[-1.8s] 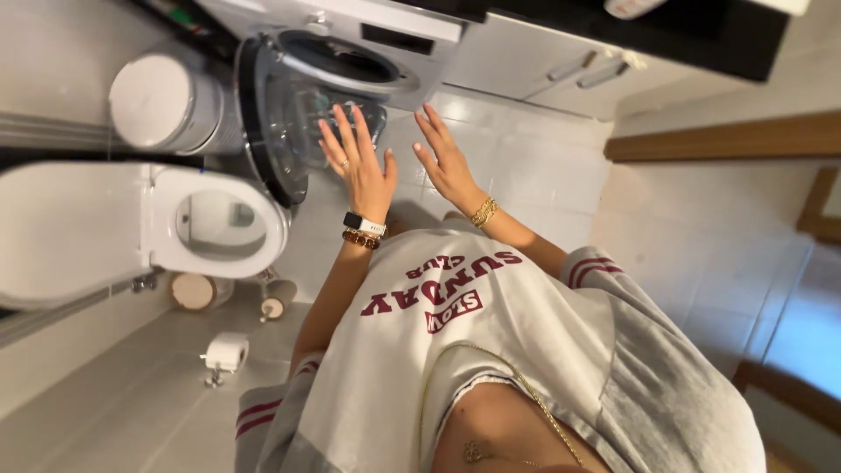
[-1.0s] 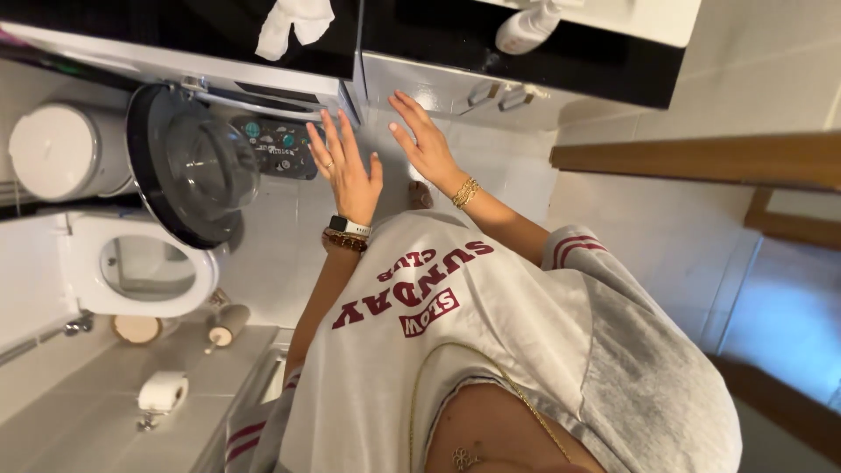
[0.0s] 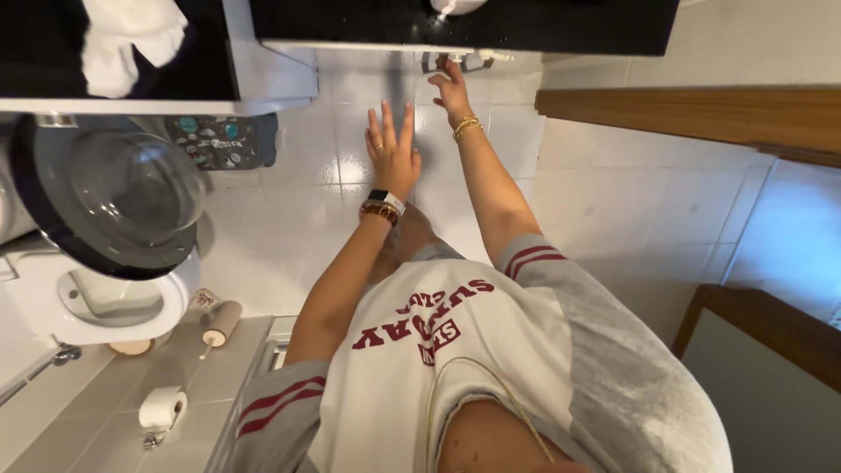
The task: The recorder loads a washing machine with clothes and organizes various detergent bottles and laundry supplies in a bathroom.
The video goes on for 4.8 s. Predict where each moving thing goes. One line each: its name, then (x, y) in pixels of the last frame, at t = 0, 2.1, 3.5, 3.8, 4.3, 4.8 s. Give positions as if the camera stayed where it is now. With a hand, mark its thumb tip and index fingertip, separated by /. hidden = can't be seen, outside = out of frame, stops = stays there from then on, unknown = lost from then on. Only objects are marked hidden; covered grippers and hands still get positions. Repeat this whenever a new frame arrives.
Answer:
white cabinet door: (361, 50) (381, 117) stops
left hand: (411, 151)/(405, 105) (429, 75)/(409, 63) (446, 52)/(419, 42) (440, 50)/(414, 37) (443, 19)/(428, 2) outside
right hand: (432, 79)/(437, 64) outside/(429, 3) unknown

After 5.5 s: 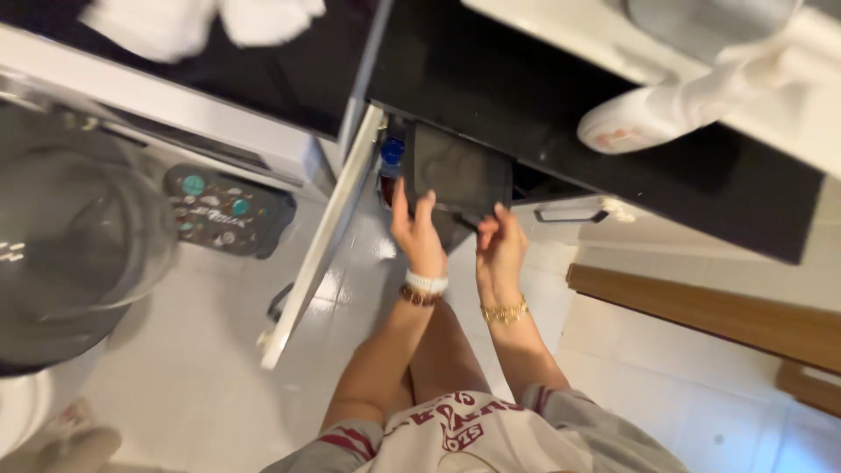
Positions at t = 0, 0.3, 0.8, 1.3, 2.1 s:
large grey lidded detergent box: (456, 177) (436, 267) outside outside outside
left hand: (428, 195)/(407, 177) (390, 326)/(366, 291) unknown
right hand: (501, 208)/(498, 217) (499, 324)/(493, 338) outside/(9, 224) outside outside

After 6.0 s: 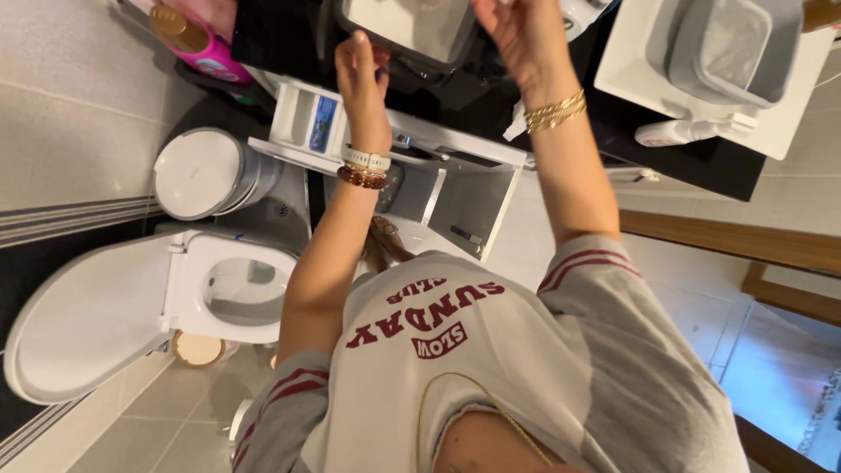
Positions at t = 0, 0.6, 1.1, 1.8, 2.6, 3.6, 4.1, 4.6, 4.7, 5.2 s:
large grey lidded detergent box: (407, 26) (357, 51) stops
pink measuring scoop: hidden (327, 97) (267, 148) (245, 135) (245, 130) hidden hidden hidden hidden hidden
washing machine detergent drawer: (305, 127) (305, 127) (296, 160) (285, 150) (269, 157) (287, 131) stops
crumpled white wipe: (516, 124) (516, 124) (516, 124) (516, 124) (516, 124) (516, 124) (516, 124) (517, 69) (525, 81) (502, 90)
left hand: (357, 44)/(368, 43) (253, 161)/(249, 158) (258, 180)/(225, 175) (255, 175)/(214, 170) (230, 171)/(187, 168) (209, 1)/outside (333, 35)/outside (389, 115)/(336, 84) (429, 129)/(408, 94) (493, 99)/(488, 88)
right hand: outside (409, 87)/(387, 86) (310, 148)/(303, 148) (270, 162)/(256, 149) (304, 140)/(291, 134) (423, 50)/(419, 23) (474, 43)/(484, 6) (500, 86)/(533, 68) (514, 85)/(518, 87) (498, 105)/(478, 135)

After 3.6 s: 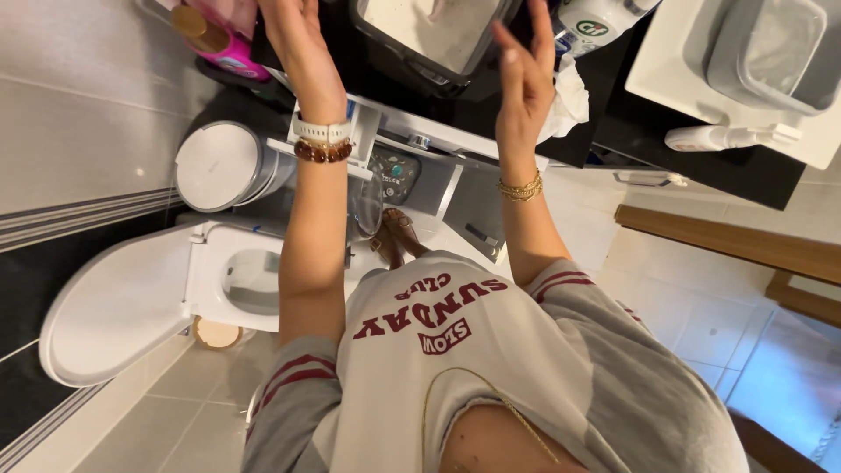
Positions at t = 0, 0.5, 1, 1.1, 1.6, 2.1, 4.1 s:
large grey lidded detergent box: (427, 37) (427, 37) (427, 37) (427, 37) (427, 37) (427, 37) (467, 64)
crumpled white wipe: (566, 100) (566, 100) (574, 75) (578, 88) (558, 103) (540, 75) (561, 138)
left hand: outside (406, 34)/outside (458, 122)/(411, 89) (492, 136)/(475, 99) (559, 107)/(553, 95) (509, 72)/(526, 61) (388, 97)/(382, 99)
right hand: (502, 55)/(501, 27) (552, 49)/(563, 9) (554, 88)/(592, 72) (571, 89)/(575, 91) (561, 113)/(534, 142) (526, 106)/(542, 60) unknown

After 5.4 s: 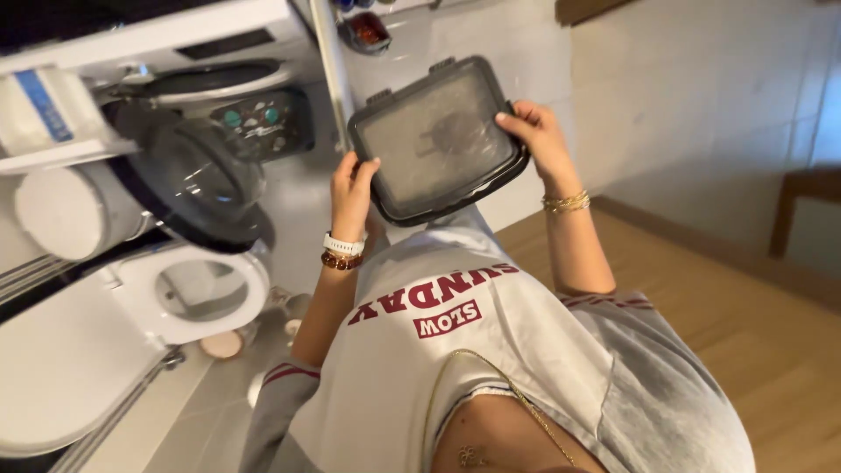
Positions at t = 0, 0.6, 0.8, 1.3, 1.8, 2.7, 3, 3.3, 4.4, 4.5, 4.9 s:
large grey lidded detergent box: (436, 141) (421, 20) outside outside outside outside outside outside hidden hidden hidden
dark open detergent pouch: (365, 32) (365, 32) (365, 32) (365, 32) (365, 32) (365, 32) (365, 32) (365, 32) (365, 32) (365, 32) (400, 32)
left hand: (374, 160)/(375, 162) (383, 46)/(384, 48) (381, 22)/(379, 23) outside outside outside outside outside (394, 3)/outside (392, 7)/outside (377, 18)/(368, 5)
right hand: (499, 115)/(501, 124) outside outside outside outside outside outside outside outside (419, 6)/(422, 1) (423, 44)/(424, 30)

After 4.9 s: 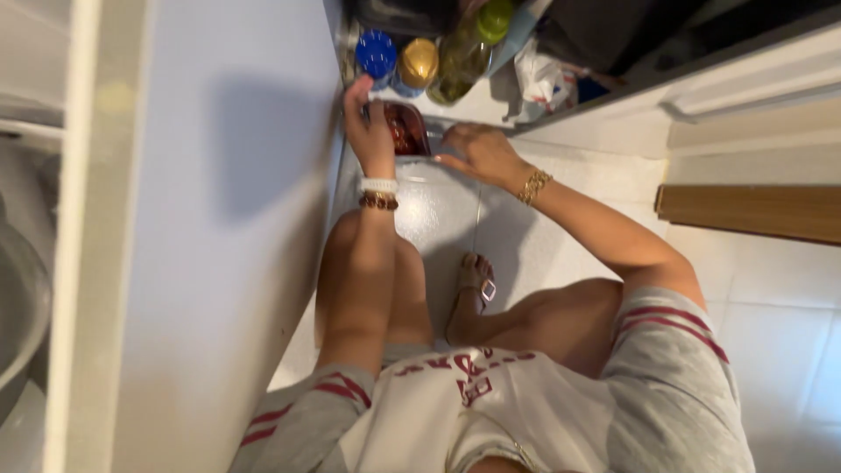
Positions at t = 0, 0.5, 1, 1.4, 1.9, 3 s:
dark open detergent pouch: (407, 131) (398, 137) (414, 105) (470, 86) (441, 166) (433, 159)
small clear grey powder container with scoop inside: (401, 13) hidden hidden hidden hidden outside
left hand: (376, 100)/(368, 78) (368, 93)/(365, 82) (384, 139)/(358, 95) (397, 123)/(368, 83) (405, 94)/(393, 63) (397, 3)/(364, 2)
right hand: (437, 166)/(445, 144) (420, 156)/(428, 155) (455, 102)/(465, 113) (529, 54)/(538, 71) (458, 166)/(454, 163) outside

